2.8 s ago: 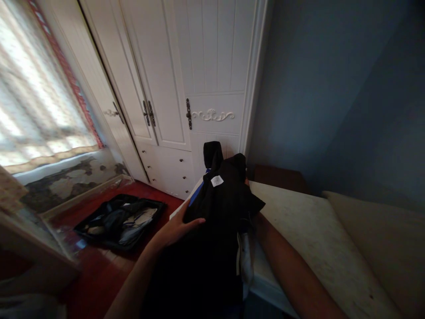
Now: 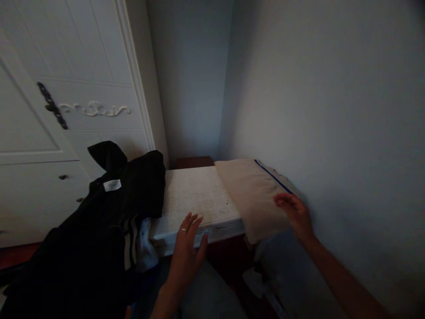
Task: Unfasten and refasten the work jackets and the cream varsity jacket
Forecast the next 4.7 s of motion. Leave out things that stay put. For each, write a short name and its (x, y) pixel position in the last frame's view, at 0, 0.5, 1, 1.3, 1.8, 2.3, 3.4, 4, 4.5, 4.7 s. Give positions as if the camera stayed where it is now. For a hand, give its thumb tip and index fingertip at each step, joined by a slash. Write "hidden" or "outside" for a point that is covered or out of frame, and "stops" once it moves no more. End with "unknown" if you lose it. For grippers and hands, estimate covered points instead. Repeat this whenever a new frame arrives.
cream varsity jacket with blue trim: (256, 195) (257, 197) (243, 194) (237, 200) stops
left hand: (203, 234)/(202, 218) (209, 223)/(207, 213) (195, 208)/(202, 214) (202, 212)/(189, 203) (201, 213)/(192, 203) (228, 195)/(226, 191) (214, 196)/(215, 193) (219, 200)/(221, 193) (220, 198)/(220, 202) (217, 197)/(217, 202)
right hand: (277, 199)/(277, 196) (274, 183)/(280, 183) (207, 239)/(202, 220) (238, 198)/(233, 183) (245, 191)/(249, 180) (235, 186)/(234, 183) (222, 195)/(215, 196) (222, 195)/(222, 196) (220, 200)/(220, 201) (219, 200)/(219, 202)

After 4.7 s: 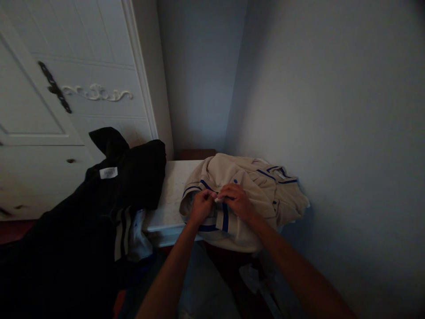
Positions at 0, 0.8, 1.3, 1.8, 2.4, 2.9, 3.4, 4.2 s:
left hand: (217, 193)/(216, 199) (215, 194)/(216, 199) (224, 202)/(229, 200) (206, 186)/(208, 194) (232, 196)/(231, 193) (213, 179)/(215, 185) (237, 191)/(238, 175) (228, 190)/(233, 185)
right hand: (219, 197)/(218, 200) (225, 207)/(223, 204) (229, 203)/(226, 206) (238, 218)/(232, 221) (230, 189)/(236, 194) (241, 196)/(242, 203) (246, 203)/(245, 205) (231, 186)/(240, 194)

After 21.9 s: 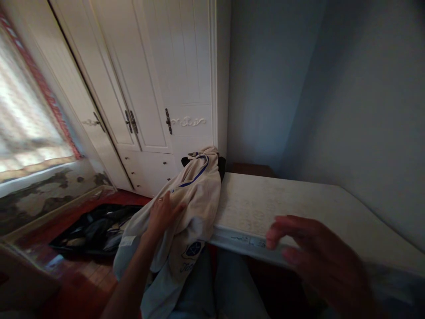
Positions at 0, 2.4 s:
cream varsity jacket with blue trim: (178, 226) (221, 254)
left hand: (182, 203)/(171, 192) (193, 261)/(179, 240)
right hand: (279, 245)/(268, 223) (302, 305)/(291, 277)

